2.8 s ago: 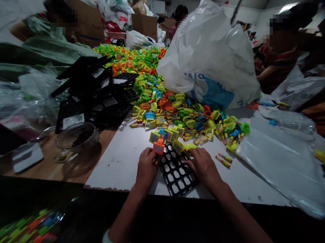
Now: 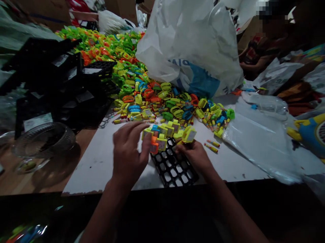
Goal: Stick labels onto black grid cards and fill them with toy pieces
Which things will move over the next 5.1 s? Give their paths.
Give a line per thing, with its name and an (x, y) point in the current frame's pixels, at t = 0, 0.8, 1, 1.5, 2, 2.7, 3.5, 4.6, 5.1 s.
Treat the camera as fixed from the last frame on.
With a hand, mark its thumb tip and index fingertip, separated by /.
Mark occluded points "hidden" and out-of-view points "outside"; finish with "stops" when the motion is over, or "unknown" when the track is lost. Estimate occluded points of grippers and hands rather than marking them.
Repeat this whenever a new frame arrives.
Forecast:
yellow toy piece: hidden hidden hidden (198, 128) (178, 138) (173, 141) hidden hidden hidden
yellow toy piece: hidden hidden hidden hidden hidden hidden (201, 109) (173, 138) hidden
left hand: (151, 137)/(150, 126) (183, 131)/(182, 119) (182, 131)/(181, 121) (179, 131)/(178, 120) (178, 130)/(179, 121) (181, 131)/(180, 121) (173, 130)/(172, 119) (172, 130)/(172, 120) (170, 128)/(171, 120)
right hand: (179, 145)/(178, 143) (167, 148)/(163, 144) (189, 131)/(185, 130) (189, 134)/(192, 131) (171, 148)/(171, 145) (169, 148)/(167, 147) (200, 118)/(201, 117) (171, 146)/(167, 141) (195, 113)/(195, 115)

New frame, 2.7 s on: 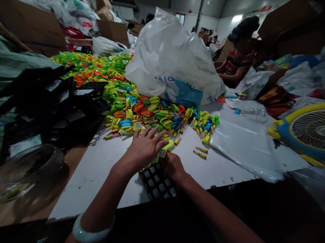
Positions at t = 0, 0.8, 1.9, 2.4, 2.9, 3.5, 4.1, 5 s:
yellow toy piece: hidden (188, 119) (163, 150) hidden hidden hidden hidden hidden
yellow toy piece: hidden hidden (186, 118) (186, 116) (174, 140) (141, 180) stops
yellow toy piece: hidden hidden hidden hidden hidden (175, 140) (182, 135) (155, 168)
left hand: (166, 143)/(166, 133) (159, 143)/(158, 132) (158, 143)/(159, 133) (156, 141)/(158, 133) (152, 152)/(152, 136) (147, 147)/(152, 136) (152, 146)/(153, 135) (153, 150)/(154, 137)
right hand: (159, 160)/(157, 159) (187, 127)/(188, 126) (161, 158)/(156, 153) (182, 123)/(182, 125) (169, 150)/(173, 146) (141, 184)/(140, 184) (188, 140)/(188, 142) (152, 177)/(148, 176)

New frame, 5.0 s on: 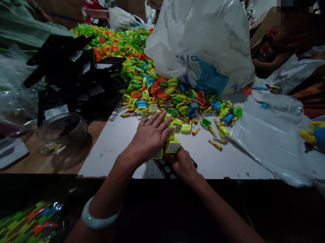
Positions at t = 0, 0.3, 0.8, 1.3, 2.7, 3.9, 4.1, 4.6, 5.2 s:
green toy piece: (206, 124) (206, 124) (209, 116) (180, 139) (170, 142) hidden hidden hidden hidden
yellow toy piece: (224, 132) (224, 132) (224, 132) (224, 132) hidden (182, 136) (180, 132) (180, 132) hidden
blue toy piece: (228, 119) (228, 119) (228, 119) (228, 119) (228, 119) (228, 119) (228, 119) (215, 113) (180, 130)
left hand: (172, 129)/(172, 117) (176, 130)/(172, 116) (180, 127)/(176, 112) (176, 128)/(176, 116) (177, 129)/(176, 115) (182, 127)/(182, 115) (181, 127)/(181, 116) (178, 123)/(177, 112) (178, 125)/(178, 113)
right hand: (166, 155)/(162, 153) (164, 155)/(157, 153) (210, 128)/(211, 128) (171, 149)/(172, 148) (210, 131)/(203, 124) (177, 145)/(174, 144) (212, 124)/(207, 120) (204, 125)/(204, 123) (173, 140)/(171, 138)

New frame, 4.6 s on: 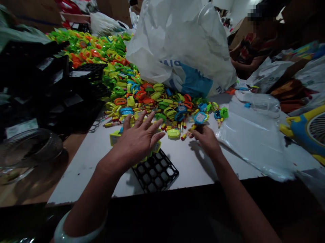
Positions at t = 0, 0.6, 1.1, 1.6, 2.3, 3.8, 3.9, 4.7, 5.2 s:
blue toy piece: (200, 119) (164, 141) (152, 134) stops
yellow toy piece: hidden (202, 118) (201, 119) (200, 120) (207, 117) (137, 163) (134, 165) stops
yellow toy piece: hidden hidden hidden hidden hidden hidden hidden (175, 108) (185, 109)
left hand: (163, 133)/(162, 121) (163, 135)/(163, 122) (152, 133)/(154, 122) (143, 132)/(145, 117) (146, 133)/(147, 119) (155, 130)/(151, 117) (153, 131)/(151, 118) (148, 132)/(149, 118) (148, 132)/(148, 119)
right hand: (191, 131)/(192, 129) (162, 149)/(159, 147) (191, 119)/(186, 115) (196, 121)/(200, 121) (197, 127)/(202, 122) (147, 164)/(141, 161) (172, 140)/(164, 134) (177, 111)/(176, 112) (179, 125)/(181, 126)

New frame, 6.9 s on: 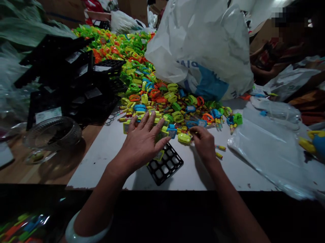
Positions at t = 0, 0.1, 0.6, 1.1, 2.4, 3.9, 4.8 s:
blue toy piece: hidden hidden (199, 117) (191, 139) (165, 149) hidden hidden
blue toy piece: (191, 124) (191, 124) (191, 124) (191, 124) (191, 124) (183, 136) (168, 141)
left hand: (169, 139)/(164, 120) (168, 138)/(163, 120) (168, 137)/(163, 120) (171, 138)/(170, 123) (168, 139)/(170, 124) (173, 135)/(176, 121) (174, 137)/(176, 121)
right hand: (190, 135)/(185, 131) (196, 129)/(193, 123) (208, 124)/(206, 119) (180, 147)/(181, 146) (205, 123)/(201, 119) (172, 146)/(172, 144) (184, 137)/(180, 136)

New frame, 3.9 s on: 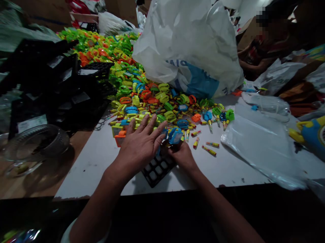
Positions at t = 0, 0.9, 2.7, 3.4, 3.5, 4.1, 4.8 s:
blue toy piece: (175, 136) (161, 143) stops
green toy piece: hidden hidden (177, 136) (169, 142) (169, 141) (167, 139) (167, 139)
blue toy piece: hidden hidden (218, 117) (218, 117) (218, 117) (206, 118) (217, 118)
left hand: (164, 137)/(167, 122) (165, 139)/(166, 122) (166, 139)/(166, 123) (165, 139)/(166, 123) (168, 139)/(169, 123) (160, 134)/(160, 117) (157, 137)/(158, 123)
right hand: (165, 147)/(165, 145) (177, 137)/(173, 137) (166, 145)/(164, 143) (170, 150)/(165, 148) (167, 151)/(164, 149) (210, 125)/(210, 128) (207, 128)/(207, 128)

